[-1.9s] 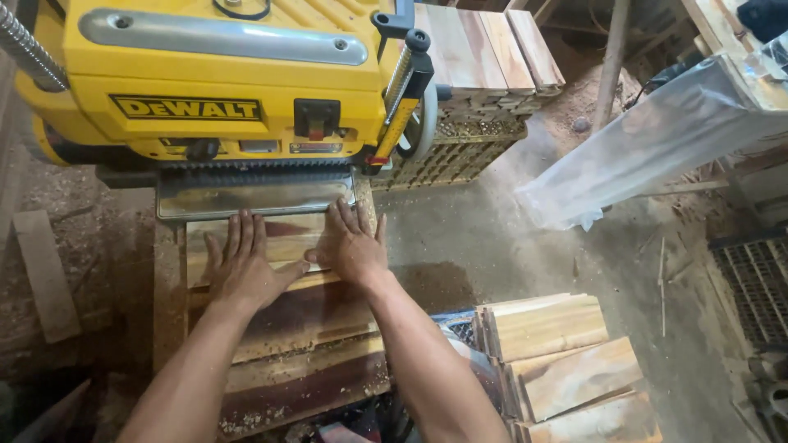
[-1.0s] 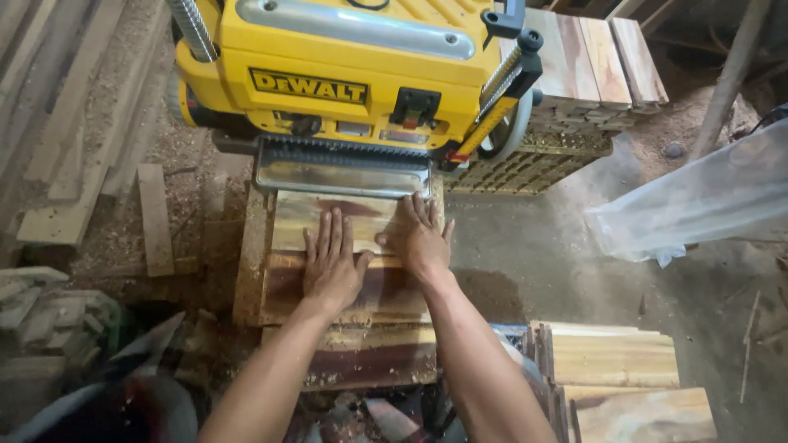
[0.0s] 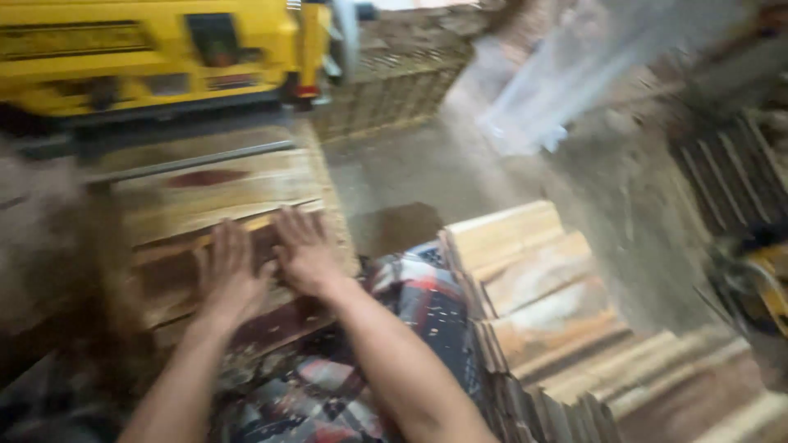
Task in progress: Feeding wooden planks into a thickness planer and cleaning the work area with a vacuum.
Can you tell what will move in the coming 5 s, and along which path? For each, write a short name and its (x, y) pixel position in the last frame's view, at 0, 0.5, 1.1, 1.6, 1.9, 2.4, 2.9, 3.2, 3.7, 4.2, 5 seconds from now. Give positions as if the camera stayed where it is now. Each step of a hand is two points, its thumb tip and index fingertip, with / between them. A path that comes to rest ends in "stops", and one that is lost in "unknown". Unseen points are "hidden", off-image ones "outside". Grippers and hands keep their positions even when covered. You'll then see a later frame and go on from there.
narrow pale wooden plank: (538, 273) (538, 273) (543, 268) (550, 275) (537, 236) (359, 184) (237, 203) (230, 174) (221, 135) (215, 119) (216, 114)
left hand: (272, 264)/(244, 230) (395, 247)/(386, 218) (517, 300)/(497, 267) (514, 296)/(513, 287) (505, 271)/(498, 261) (353, 242)/(330, 216) (262, 287)/(215, 261) (251, 246)/(213, 218) (225, 166)/(191, 142) (197, 137)/(182, 144) (228, 165)/(204, 132)
right hand: (274, 250)/(274, 218) (469, 250)/(485, 236) (498, 311)/(521, 295) (515, 314)/(531, 299) (522, 285)/(538, 276) (387, 236)/(393, 212) (267, 289)/(275, 237) (259, 239)/(265, 207) (241, 161)/(249, 142) (244, 138)/(257, 131) (246, 162)/(232, 121)

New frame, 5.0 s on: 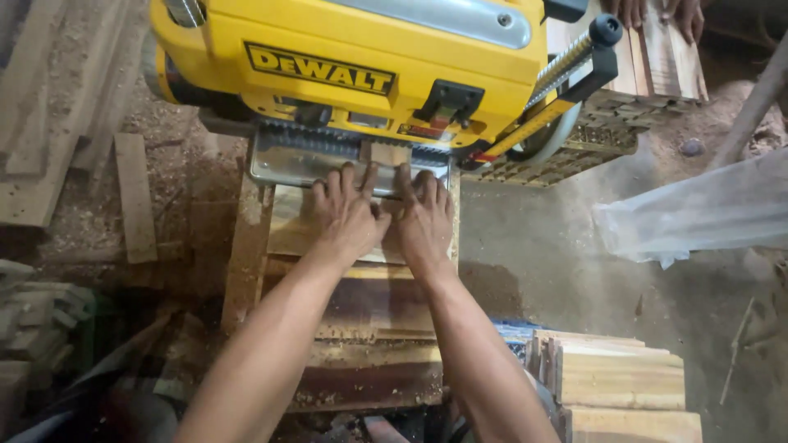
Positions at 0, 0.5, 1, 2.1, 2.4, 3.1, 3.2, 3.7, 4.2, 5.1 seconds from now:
left hand: (383, 212)/(373, 170) (391, 200)/(372, 149) (373, 252)/(358, 195) (381, 255)/(359, 196) (384, 254)/(359, 195) (378, 253)/(357, 195) (378, 254)/(357, 195) (383, 254)/(358, 197) stops
right hand: (397, 212)/(404, 169) (397, 201)/(405, 160) (412, 246)/(420, 195) (412, 239)/(413, 195) (411, 235)/(415, 195) (414, 238)/(414, 195) (414, 238)/(415, 196) (413, 238)/(413, 195) (421, 239)/(421, 198) (562, 130)/(546, 135)

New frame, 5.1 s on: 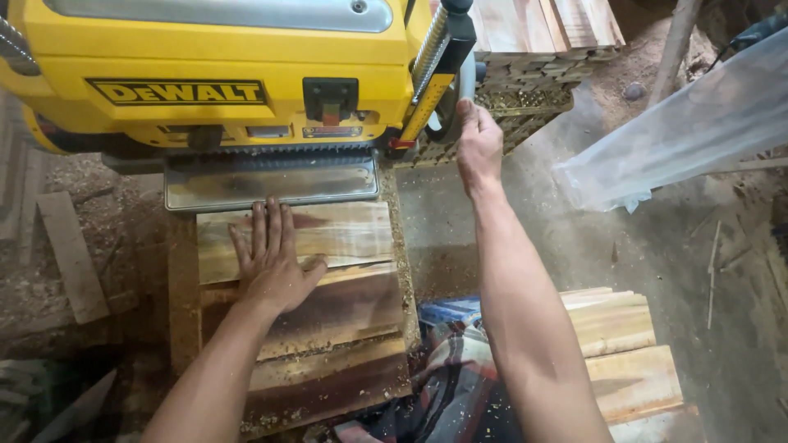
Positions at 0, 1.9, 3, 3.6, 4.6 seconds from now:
right hand: (464, 101)/(454, 108) outside (451, 217)/(387, 185) (478, 238)/(399, 221) (422, 261)/(392, 233)

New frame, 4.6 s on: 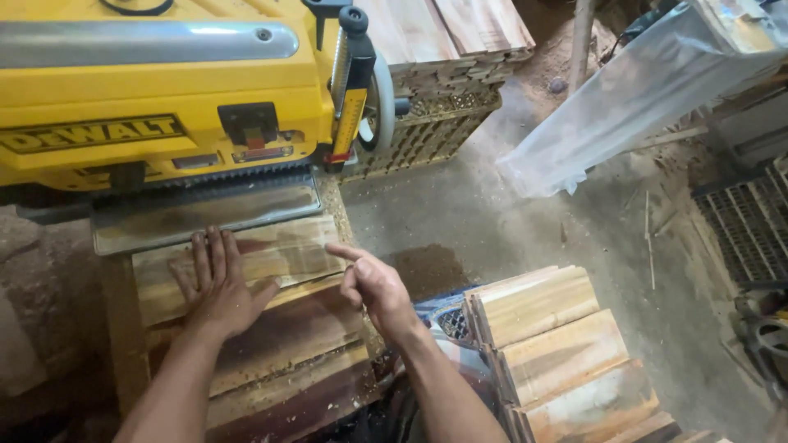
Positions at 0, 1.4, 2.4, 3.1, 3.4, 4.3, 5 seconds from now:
wide yellowish wooden plank: (542, 308) (542, 308) (558, 299) (503, 249) (380, 255) (229, 260) (224, 221)
left hand: (276, 281)/(225, 237) (276, 281)/(227, 236) (517, 329)/(506, 306) (471, 297)/(455, 280) (365, 323)/(349, 304) (260, 315)/(223, 292) (236, 270)/(207, 245)
right hand: (359, 266)/(330, 244) (401, 268)/(404, 246) (517, 347)/(533, 332) (494, 319)/(495, 298) (396, 328)/(398, 303) (256, 313)/(280, 263) (255, 264)/(274, 224)

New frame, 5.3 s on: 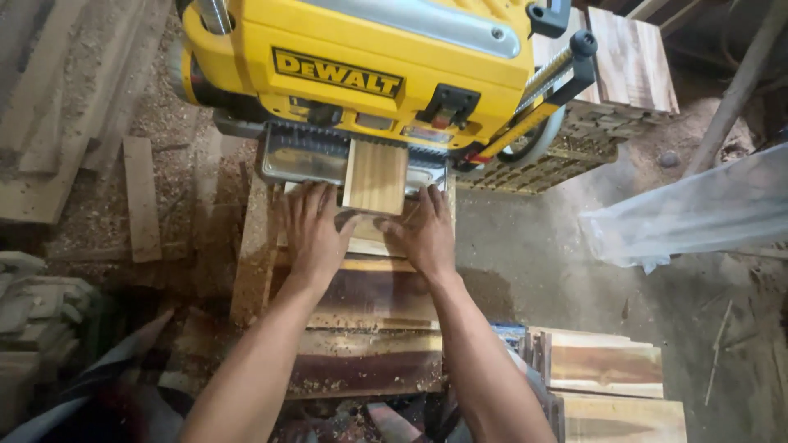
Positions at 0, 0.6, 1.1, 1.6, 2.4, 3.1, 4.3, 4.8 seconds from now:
wide yellowish wooden plank: (376, 175) (375, 157) (375, 157) hidden hidden hidden hidden hidden
left hand: (360, 218)/(335, 185) (371, 227)/(336, 186) (375, 247)/(336, 197) (381, 262)/(339, 210) (369, 267)/(336, 213) (375, 268)/(336, 213) (377, 267)/(336, 213) (388, 261)/(337, 211)
right hand: (381, 227)/(424, 189) (390, 220)/(421, 191) (393, 223)/(421, 192) (395, 222)/(422, 192) (358, 282)/(377, 255) (365, 297)/(376, 269) (370, 300)/(375, 273) (404, 264)/(415, 243)

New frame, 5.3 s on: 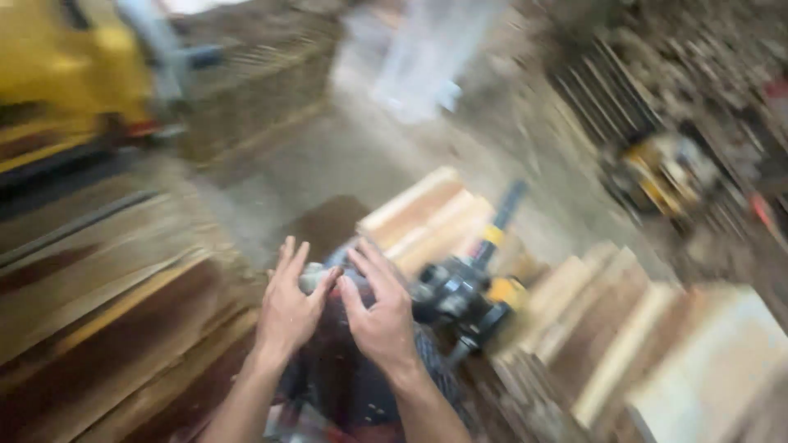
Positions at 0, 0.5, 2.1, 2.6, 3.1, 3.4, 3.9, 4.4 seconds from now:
black and yellow handheld blower: (459, 289) (459, 289) hidden hidden (375, 423) (320, 385) (177, 397) (178, 362)
left hand: (336, 271)/(306, 247) (482, 310)/(469, 274) (184, 382)/(134, 364) (181, 388)/(108, 377) (166, 380)/(92, 364) (175, 325)/(95, 299) (63, 306)/outside (72, 298)/outside
right hand: (343, 279)/(348, 251) (492, 325)/(517, 319) unknown

